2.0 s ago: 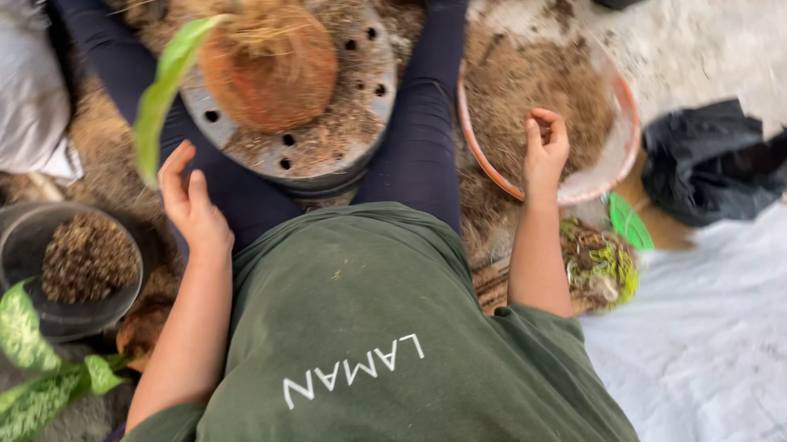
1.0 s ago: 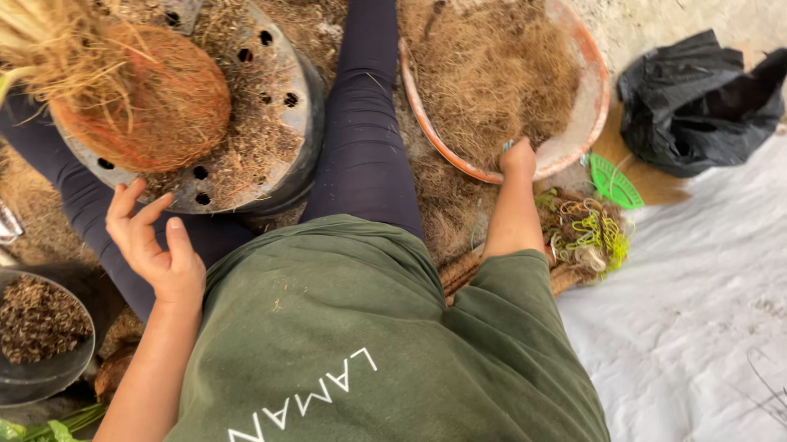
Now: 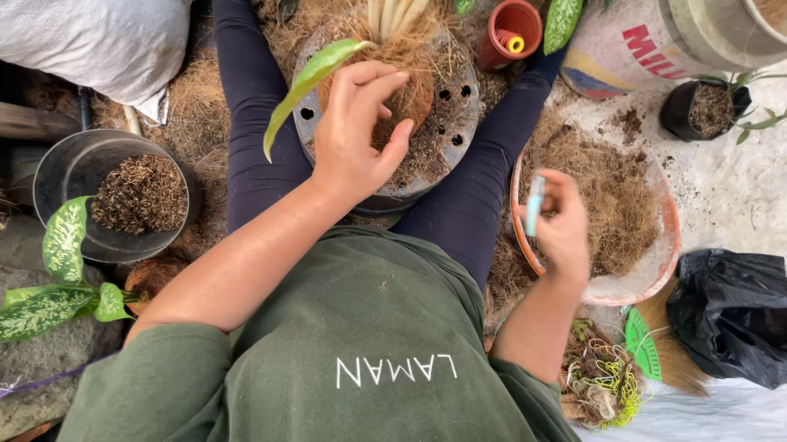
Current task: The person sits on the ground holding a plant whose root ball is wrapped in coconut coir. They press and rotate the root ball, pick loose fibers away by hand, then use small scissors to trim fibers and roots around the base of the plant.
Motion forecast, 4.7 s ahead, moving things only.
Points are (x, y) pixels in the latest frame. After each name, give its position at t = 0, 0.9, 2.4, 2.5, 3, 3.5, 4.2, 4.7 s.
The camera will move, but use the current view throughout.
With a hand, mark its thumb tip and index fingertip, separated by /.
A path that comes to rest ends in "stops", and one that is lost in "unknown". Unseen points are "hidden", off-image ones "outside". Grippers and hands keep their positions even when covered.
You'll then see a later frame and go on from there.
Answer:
leafy plant with coir-wrapped root ball: (396, 88) (373, 69) (383, 91) (383, 90) (373, 87) (362, 82) stops
small scissors with light blue handles: (535, 203) (485, 93) (469, 55) (466, 60) (447, 133) (452, 142) (437, 170) (426, 146)
tuft of loose coir fibers: hidden hidden (409, 85) (409, 85) (381, 103) stops
left hand: (403, 124)/(398, 80) (395, 116)/(415, 97) (383, 132)/(318, 77) (389, 132)/(319, 76) (362, 91)/(351, 21) (354, 104)/(391, 133) (390, 110)/(389, 123) (393, 118)/(386, 127)
right hand: (514, 211)/(538, 175) (456, 114)/(486, 74) (459, 18)/(452, 9) (450, 27)/(457, 9) (433, 126)/(441, 103) (442, 142)/(448, 119) (426, 189)/(418, 157) (409, 164)/(419, 136)

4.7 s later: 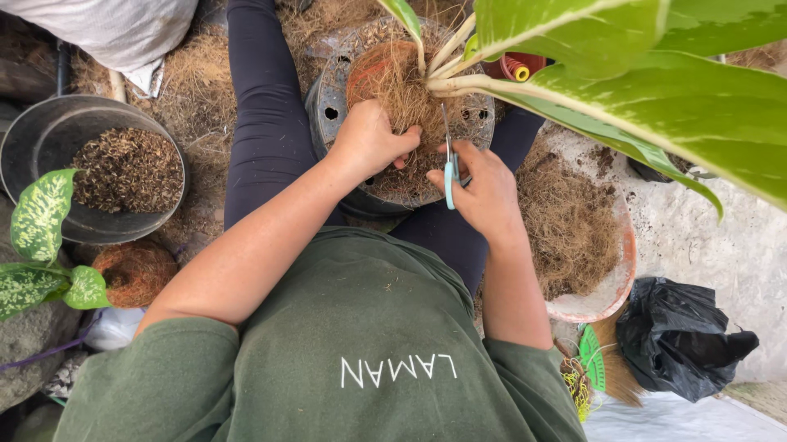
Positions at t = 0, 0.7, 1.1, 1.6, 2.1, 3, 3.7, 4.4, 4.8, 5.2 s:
small scissors with light blue handles: (450, 162) (453, 193) (456, 167) (458, 151) (454, 147) (448, 156) (445, 160) (442, 156) (434, 157) (435, 152)
left hand: (420, 131)/(409, 138) (422, 119)/(418, 120) (420, 122)/(412, 130) (422, 124)/(418, 125) (424, 125)/(421, 126) (415, 108)/(390, 118) (411, 113)/(402, 131) (404, 108)/(405, 122) (397, 94)/(410, 107) (400, 90)/(410, 103)
right hand: (431, 177)/(442, 151) (437, 219)/(429, 190) (459, 188)/(429, 162) (466, 174)/(433, 157) (469, 166)/(427, 154) (430, 174)/(428, 152) (427, 167)/(428, 149) (420, 158)/(425, 158) (421, 168)/(412, 156) (443, 148)/(411, 158)

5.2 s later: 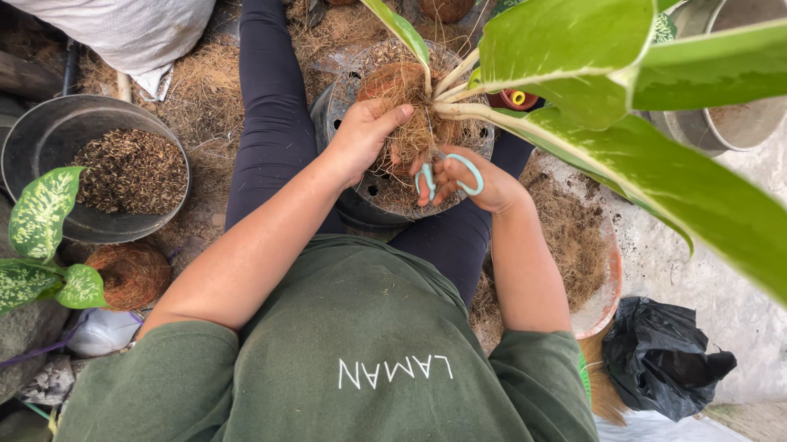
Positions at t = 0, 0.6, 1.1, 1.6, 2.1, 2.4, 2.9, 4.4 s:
leafy plant with coir-wrapped root ball: (403, 92) (406, 92) (404, 92) (412, 94) (414, 93) (412, 94) (411, 109) (415, 122)
small scissors with light blue handles: (440, 167) (436, 160) (431, 161) (430, 173) (425, 163) (423, 145) (411, 177) (449, 165)
tuft of loose coir fibers: (412, 135) (414, 133) (406, 137) (399, 140) (396, 138) (395, 146) (368, 148) hidden
left hand: (409, 108)/(416, 120) (411, 112)/(415, 129) (400, 115)/(409, 129) (401, 99)/(402, 100) (404, 101)/(412, 104) (405, 106)/(414, 110) (368, 108)/(375, 116) (403, 137)/(401, 116)
right hand: (449, 164)/(416, 172) (447, 151)/(410, 171) (440, 156)/(410, 158) (408, 165)/(402, 157) (403, 149)/(404, 152) (420, 144)/(402, 135) (396, 188)/(392, 172) (424, 186)/(465, 155)

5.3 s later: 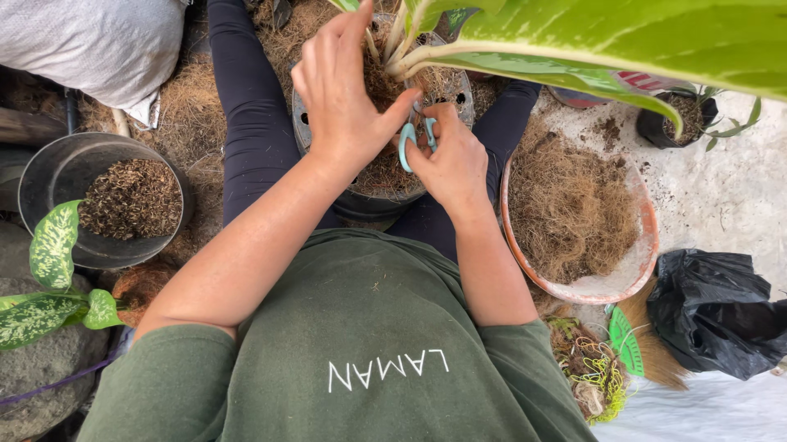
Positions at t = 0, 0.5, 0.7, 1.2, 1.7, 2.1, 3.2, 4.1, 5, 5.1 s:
leafy plant with coir-wrapped root ball: (384, 93) (383, 101) (383, 102) (352, 99) (372, 99) (362, 100) (361, 100) (357, 99) (362, 107) (362, 108)
small scissors with light blue handles: (414, 128) (417, 116) (412, 127) (407, 121) (402, 115) (398, 110) (388, 109) (391, 97) (394, 92) (402, 92)
left hand: (410, 95)/(364, 12) (410, 51)/(391, 18) (402, 55)/(385, 19) (373, 50)/(360, 31) (382, 50)/(371, 31) (374, 48)/(365, 21) (359, 63)/(325, 18) (326, 65)/(298, 37) (335, 80)/(327, 64) (333, 93)/(323, 67)
right hand: (398, 140)/(427, 117) (399, 131)/(428, 110) (393, 142)/(423, 118) (383, 137)/(412, 112) (390, 128)/(413, 106) (386, 128)/(408, 106) (370, 129)/(402, 94) (379, 123)/(396, 91) (392, 113)/(392, 84) (397, 118)/(403, 84)

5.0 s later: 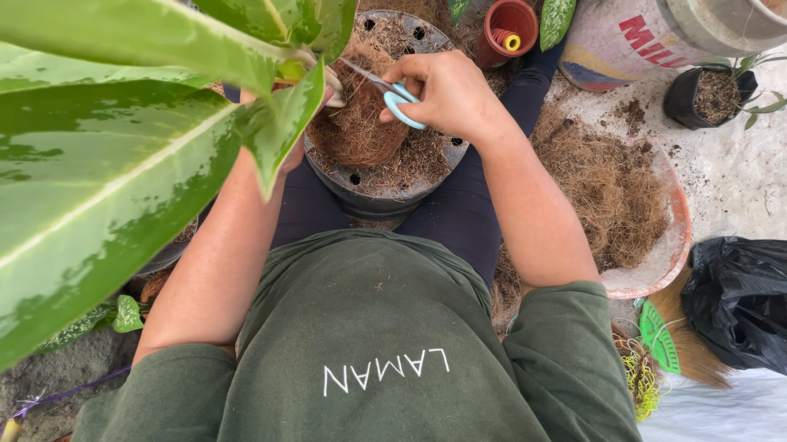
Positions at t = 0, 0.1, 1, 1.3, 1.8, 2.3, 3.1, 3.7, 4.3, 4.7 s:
leafy plant with coir-wrapped root ball: (357, 108) (356, 109) (357, 120) (358, 120) (361, 127) (363, 129) (356, 129) (354, 126) (357, 120) (364, 126)
small scissors with light blue handles: (391, 91) (398, 89) (384, 101) (387, 95) (397, 101) (409, 102) (389, 116) (387, 104) (419, 92) (389, 88)
left hand: (329, 82)/(320, 68) (327, 96)/(315, 71) (315, 115)/(308, 76) (322, 122)/(311, 72) (328, 78)/(320, 31) (337, 79)/(328, 37) (343, 91)/(335, 57) (327, 41)/(315, 11) (333, 51)/(324, 25) (356, 87)/(351, 64)
right hand: (389, 112)/(389, 82) (394, 116)/(400, 81) (380, 126)/(387, 88) (380, 123)/(383, 84) (386, 128)/(388, 86) (397, 127)/(398, 91) (374, 141)/(391, 108) (369, 137)/(391, 89) (402, 120)/(424, 77) (367, 68)/(376, 26)

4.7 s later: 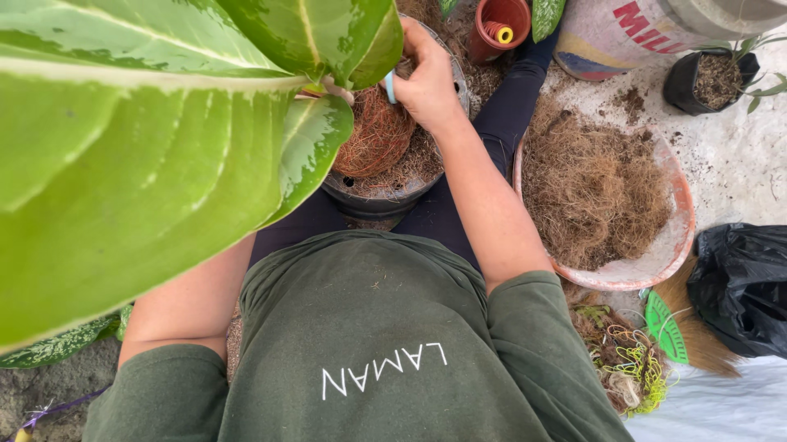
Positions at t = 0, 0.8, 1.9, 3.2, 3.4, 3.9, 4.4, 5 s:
leafy plant with coir-wrapped root ball: (366, 125) (383, 104) (382, 99) (385, 85) (384, 83) (383, 82) stops
small scissors with light blue handles: (390, 86) (570, 161) (447, 129) (454, 62) (455, 52) (453, 61) (450, 62) (445, 67)
left hand: (357, 86)/(351, 63) (318, 37)/(347, 5) (397, 116)/(344, 39) (386, 72)/(390, 64) (385, 73)/(389, 63) unknown
right hand: (367, 66)/(375, 23) (557, 159)/(580, 142) (428, 140)/(447, 103) (449, 86)/(464, 27) (449, 83)/(463, 20) (452, 77)/(461, 30) (448, 77)/(456, 31) (443, 90)/(447, 42)

